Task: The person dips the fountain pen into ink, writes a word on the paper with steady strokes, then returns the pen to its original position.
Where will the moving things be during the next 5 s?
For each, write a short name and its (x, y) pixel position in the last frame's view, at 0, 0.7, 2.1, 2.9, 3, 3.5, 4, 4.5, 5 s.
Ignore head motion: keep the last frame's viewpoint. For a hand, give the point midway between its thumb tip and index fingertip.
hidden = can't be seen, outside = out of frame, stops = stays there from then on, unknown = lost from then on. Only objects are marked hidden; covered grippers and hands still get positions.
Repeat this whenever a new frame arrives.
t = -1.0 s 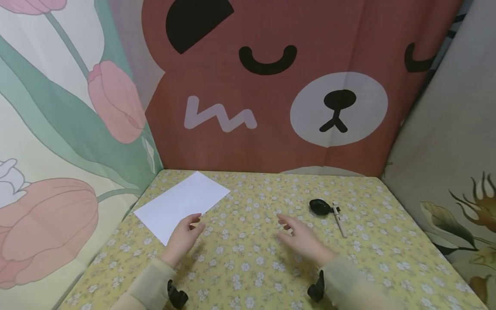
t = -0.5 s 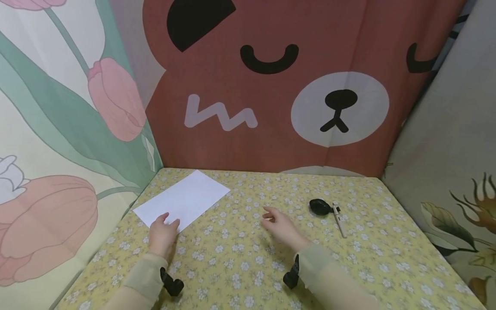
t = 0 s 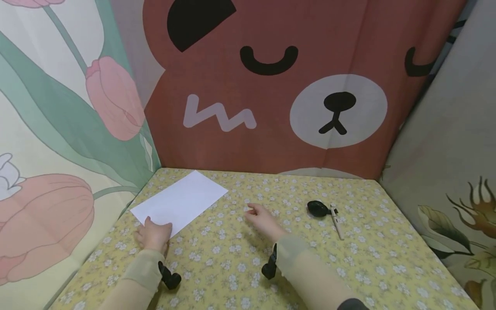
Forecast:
white sheet of paper: (180, 203) (182, 203) (200, 207) (204, 206) (204, 206) (207, 209) (215, 210) (228, 212) (239, 213)
left hand: (159, 223) (160, 224) (166, 222) (168, 222) (168, 222) (171, 222) (181, 221) (196, 221) (207, 221)
right hand: (247, 209) (242, 207) (246, 206) (246, 214) (246, 213) (249, 212) (256, 214) (270, 217) (282, 221)

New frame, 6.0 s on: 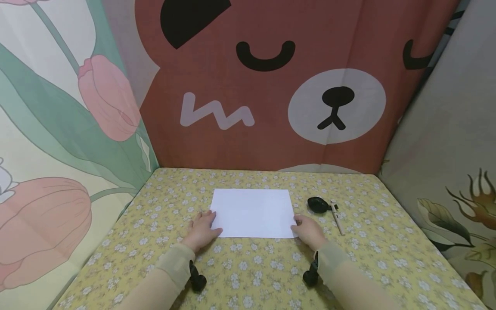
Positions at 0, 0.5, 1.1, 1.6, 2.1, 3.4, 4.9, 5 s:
white sheet of paper: (252, 213) (258, 213) (263, 213) stops
left hand: (220, 221) (227, 221) (232, 221) (234, 222) (236, 226) unknown
right hand: (295, 222) (301, 224) (308, 224) (310, 224) (309, 225) (341, 219) (335, 215) (334, 214)

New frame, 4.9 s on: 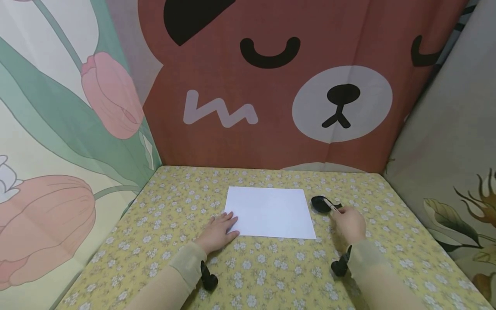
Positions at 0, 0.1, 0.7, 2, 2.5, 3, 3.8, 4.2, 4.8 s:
beige fountain pen: (336, 210) (336, 209) (335, 208) (332, 205) (334, 204) (337, 204) (330, 202) (314, 200) (283, 201)
right hand: (339, 215) (338, 213) (333, 210) (329, 201) (330, 202) (333, 200) (322, 198) (305, 197) (276, 201)

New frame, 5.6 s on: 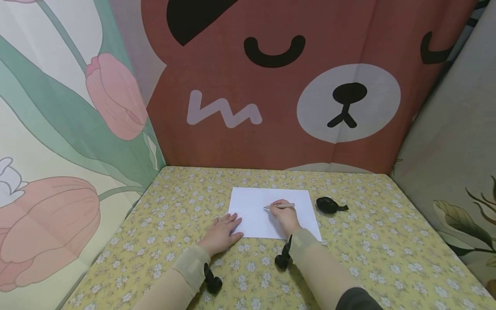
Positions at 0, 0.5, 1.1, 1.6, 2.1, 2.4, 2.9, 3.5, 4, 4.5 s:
beige fountain pen: (280, 207) (278, 207) (278, 207) (283, 208) (286, 208) (290, 208) (295, 208) (296, 207) (288, 206) (286, 205)
right hand: (272, 207) (270, 208) (270, 209) (275, 210) (279, 210) (282, 210) (286, 210) (288, 208) (280, 206) (277, 205)

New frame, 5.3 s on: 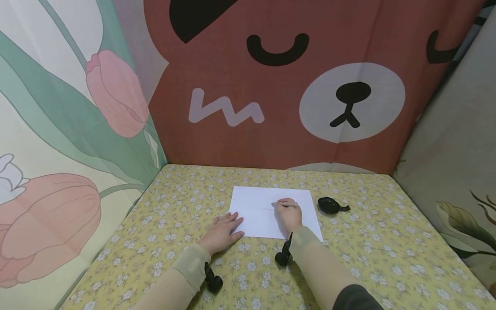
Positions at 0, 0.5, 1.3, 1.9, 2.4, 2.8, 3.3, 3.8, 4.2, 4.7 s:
beige fountain pen: (285, 204) (285, 204) (286, 208) (285, 209) (285, 211) (284, 213) (282, 214) (283, 215) (288, 210) (288, 211)
right hand: (277, 204) (277, 205) (277, 208) (278, 211) (278, 215) (277, 216) (275, 218) (276, 217) (280, 211) (279, 211)

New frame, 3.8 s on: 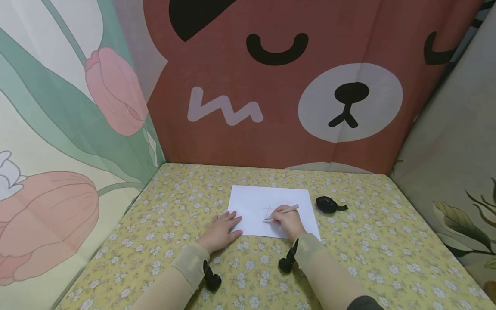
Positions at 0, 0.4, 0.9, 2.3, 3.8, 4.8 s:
beige fountain pen: (281, 214) (286, 209) (286, 210) (286, 211) (290, 216) (293, 217)
right hand: (274, 216) (278, 210) (278, 210) (278, 212) (284, 219) (287, 220)

